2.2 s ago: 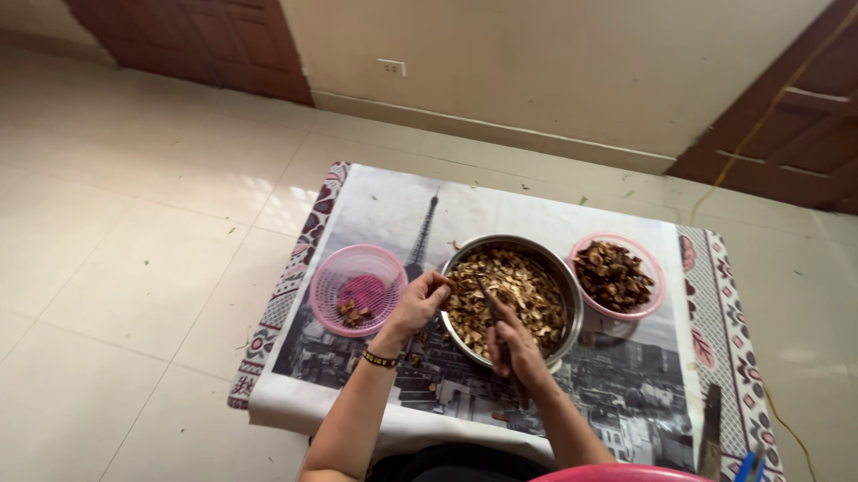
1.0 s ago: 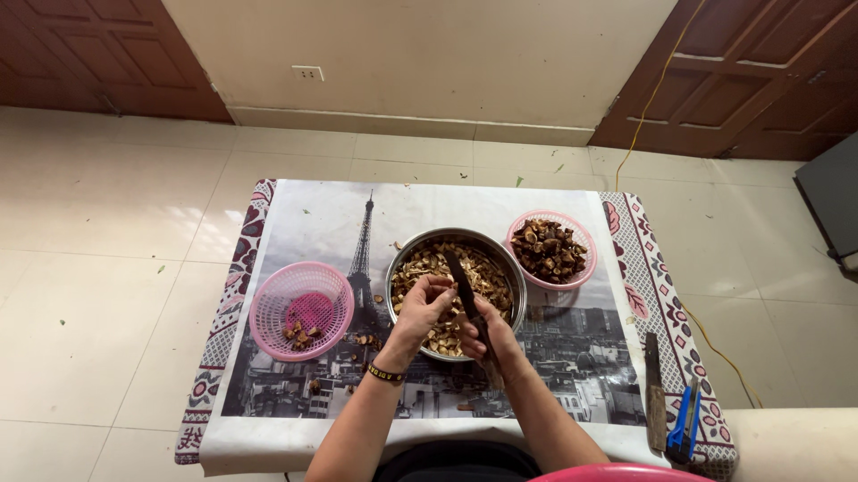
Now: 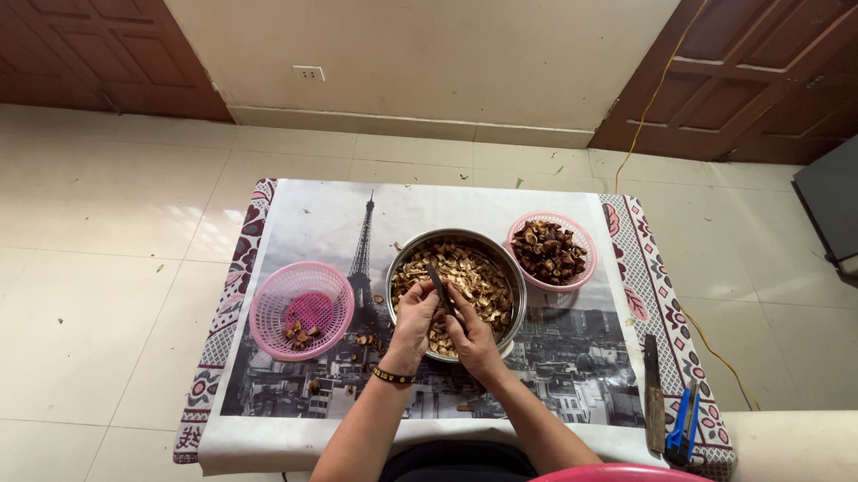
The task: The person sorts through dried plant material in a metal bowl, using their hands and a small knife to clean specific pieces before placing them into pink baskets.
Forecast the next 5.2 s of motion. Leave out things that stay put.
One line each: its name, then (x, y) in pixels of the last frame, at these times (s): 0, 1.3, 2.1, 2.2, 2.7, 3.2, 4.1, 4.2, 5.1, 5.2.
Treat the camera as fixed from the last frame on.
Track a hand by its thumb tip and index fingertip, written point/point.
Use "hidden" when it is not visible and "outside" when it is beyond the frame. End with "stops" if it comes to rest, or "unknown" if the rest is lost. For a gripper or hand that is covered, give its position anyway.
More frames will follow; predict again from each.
small dark-bladed knife: (454, 312) (467, 321) (455, 305) (458, 305) (477, 318) (463, 307) (458, 330) (456, 331) (448, 312) (449, 313)
left hand: (438, 287)/(441, 284) (454, 292)/(454, 289) (443, 281)/(448, 284) (447, 283)/(451, 285) (434, 275)/(441, 279) (448, 286)/(451, 286) (428, 277)/(431, 268) (433, 279)/(434, 269) (428, 286)/(436, 284) (432, 285)/(435, 286)
right hand: (448, 320)/(451, 286) (466, 302)/(457, 290) (457, 313)/(455, 285) (458, 306)/(455, 286) (468, 305)/(464, 273) (461, 306)/(455, 287) (461, 319)/(448, 292) (458, 317)/(445, 291) (450, 320)/(446, 283) (450, 320)/(447, 285)

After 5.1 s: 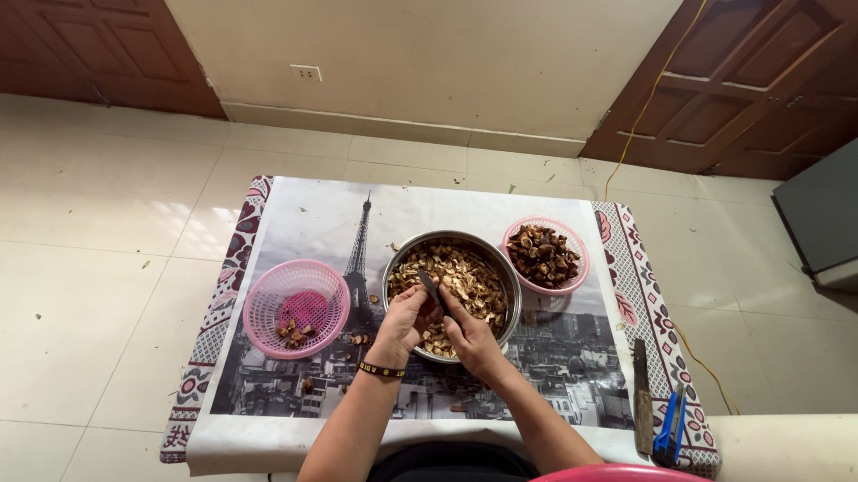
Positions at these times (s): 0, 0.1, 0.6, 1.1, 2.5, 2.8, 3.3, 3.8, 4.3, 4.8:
small dark-bladed knife: (445, 313) (446, 314) (480, 316) (469, 319) (456, 315) (474, 318) (482, 314) (455, 311) (485, 326) (488, 329)
left hand: (424, 287)/(432, 285) (428, 286)/(432, 287) (423, 282)/(429, 285) (428, 289)/(432, 291) (427, 288)/(430, 289) (421, 281)/(426, 286) (428, 286)/(432, 290) (435, 286)/(439, 289) (346, 285)/(339, 285) (331, 308)/(332, 303)
right hand: (447, 321)/(444, 285) (447, 321)/(445, 286) (468, 302)/(466, 273) (460, 301)/(448, 283) (454, 308)/(443, 285) (463, 305)/(458, 275) (473, 292)/(463, 271) (453, 314)/(447, 286) (477, 301)/(475, 288) (479, 304)/(479, 285)

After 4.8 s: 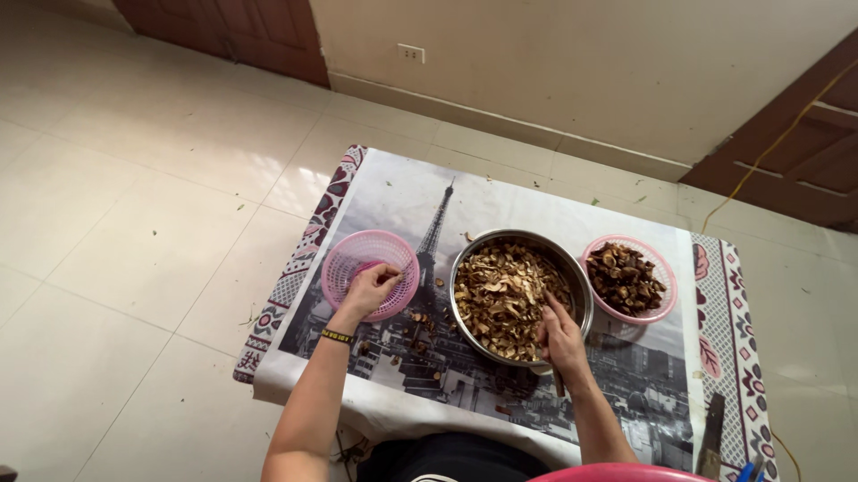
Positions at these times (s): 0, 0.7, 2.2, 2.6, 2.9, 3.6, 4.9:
small dark-bladed knife: (551, 337) (509, 312) (519, 310) (538, 319) (519, 307) (542, 322) (516, 310)
dried brown plant piece: (398, 274) (488, 280) (499, 280) (509, 280) (502, 276) (506, 279) (497, 281)
left hand: (399, 280)/(401, 275) (493, 280)/(499, 279) (501, 280)/(506, 280) (507, 281)/(510, 280) (503, 277)/(507, 278) stops
right hand: (548, 310)/(550, 291) (504, 319)/(514, 284) (515, 317)/(521, 283) (542, 301)/(533, 281) (519, 314)/(523, 279) (542, 304)/(538, 282) (514, 316)/(521, 281)

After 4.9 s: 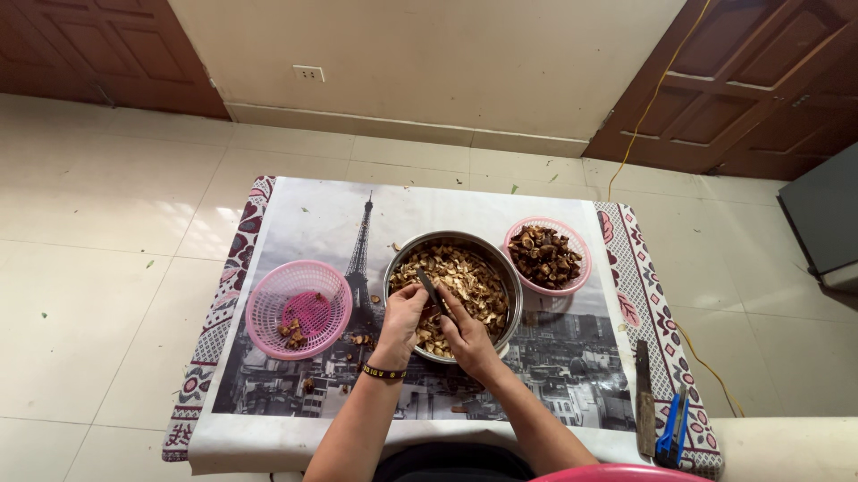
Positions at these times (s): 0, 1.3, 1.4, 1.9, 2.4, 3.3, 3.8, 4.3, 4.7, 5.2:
small dark-bladed knife: (445, 313) (466, 319) (466, 319) (464, 319) (462, 319) (477, 320) (485, 320) (466, 338) (446, 315) (461, 335)
dried brown plant piece: (425, 288) (438, 287) (438, 287) (434, 287) (439, 282) (447, 291) hidden hidden hidden hidden
dried brown plant piece: hidden hidden hidden hidden hidden hidden hidden (361, 292) (425, 289) (436, 285)
left hand: (426, 287)/(430, 287) (437, 289)/(443, 285) (437, 288)/(444, 285) (441, 289)/(444, 290) (439, 289)/(444, 286) (452, 296)/(447, 297) (302, 309)/(304, 311) (356, 293)/(359, 291) (432, 290)/(435, 288) (436, 288)/(441, 284)
right hand: (444, 319)/(444, 284) (468, 303)/(443, 292) (469, 304)/(444, 290) (467, 307)/(443, 290) (463, 304)/(451, 289) (476, 308)/(468, 287) (484, 303)/(472, 294) (460, 316)/(454, 293) (443, 324)/(443, 289) (459, 321)/(449, 287)

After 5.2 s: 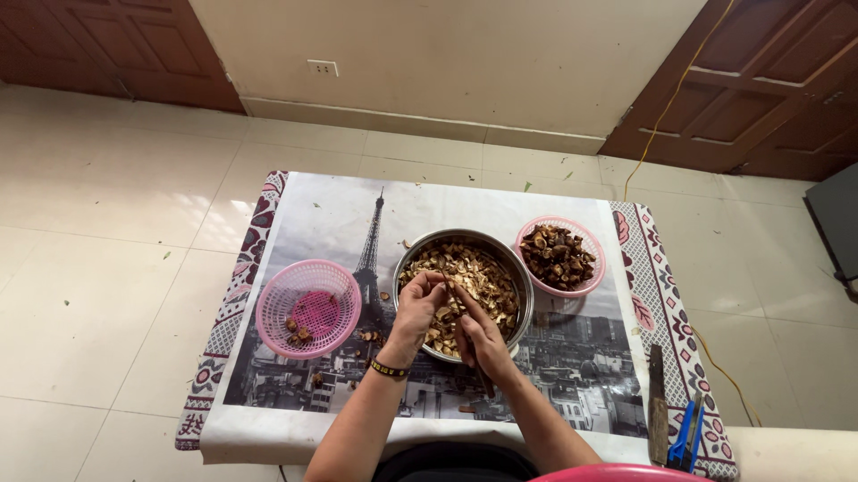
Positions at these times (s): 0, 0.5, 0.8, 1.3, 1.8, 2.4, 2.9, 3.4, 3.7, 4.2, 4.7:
small dark-bladed knife: (468, 331) (461, 309) (462, 304) (458, 307) (484, 313) (469, 317) (476, 315) (493, 312) (493, 315) (460, 328) (461, 309)
dried brown plant piece: hidden hidden hidden hidden hidden hidden hidden hidden (290, 312) (416, 286) (443, 280)
left hand: (444, 283)/(448, 280) (446, 281)/(451, 282) (452, 287)/(455, 288) (443, 283)/(447, 282) (444, 283)/(445, 283) (456, 290)/(457, 290) (451, 282)/(453, 287) (388, 291)/(387, 308) (311, 327)/(311, 324) (406, 286)/(414, 287) (443, 281)/(449, 278)
right hand: (466, 317)/(457, 282) (464, 316)/(460, 282) (461, 310)/(459, 281) (460, 317)/(459, 279) (486, 296)/(476, 277) (468, 306)/(462, 285) (480, 301)/(466, 290) (496, 298)/(489, 279) (495, 300)/(490, 280) (453, 322)/(446, 288) (460, 319)/(465, 280)

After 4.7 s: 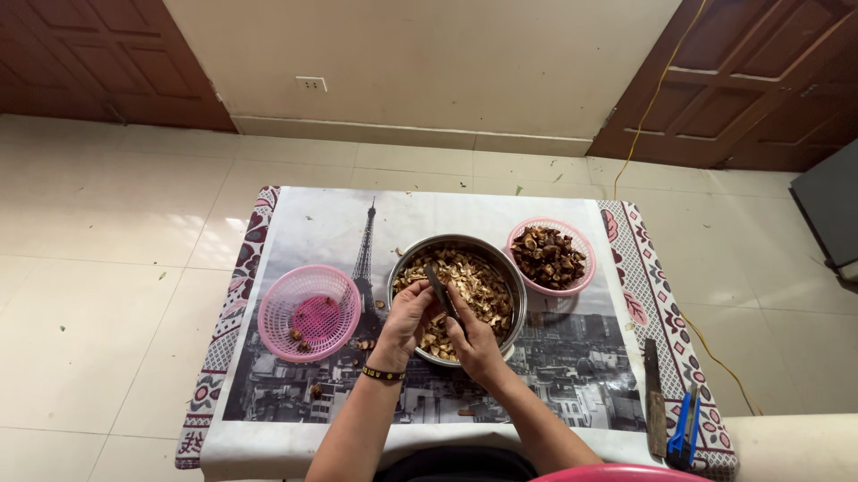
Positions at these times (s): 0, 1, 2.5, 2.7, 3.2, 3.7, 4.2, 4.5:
small dark-bladed knife: (452, 312) (451, 309) (470, 320) (449, 310) (476, 309) (448, 309) (483, 312) (447, 313)
right hand: (450, 322)/(454, 284) (451, 320)/(448, 286) (460, 312)/(459, 280) (449, 319)/(446, 286) (478, 293)/(468, 281) (449, 318)/(444, 285) (481, 292)/(473, 278) (448, 322)/(446, 288)

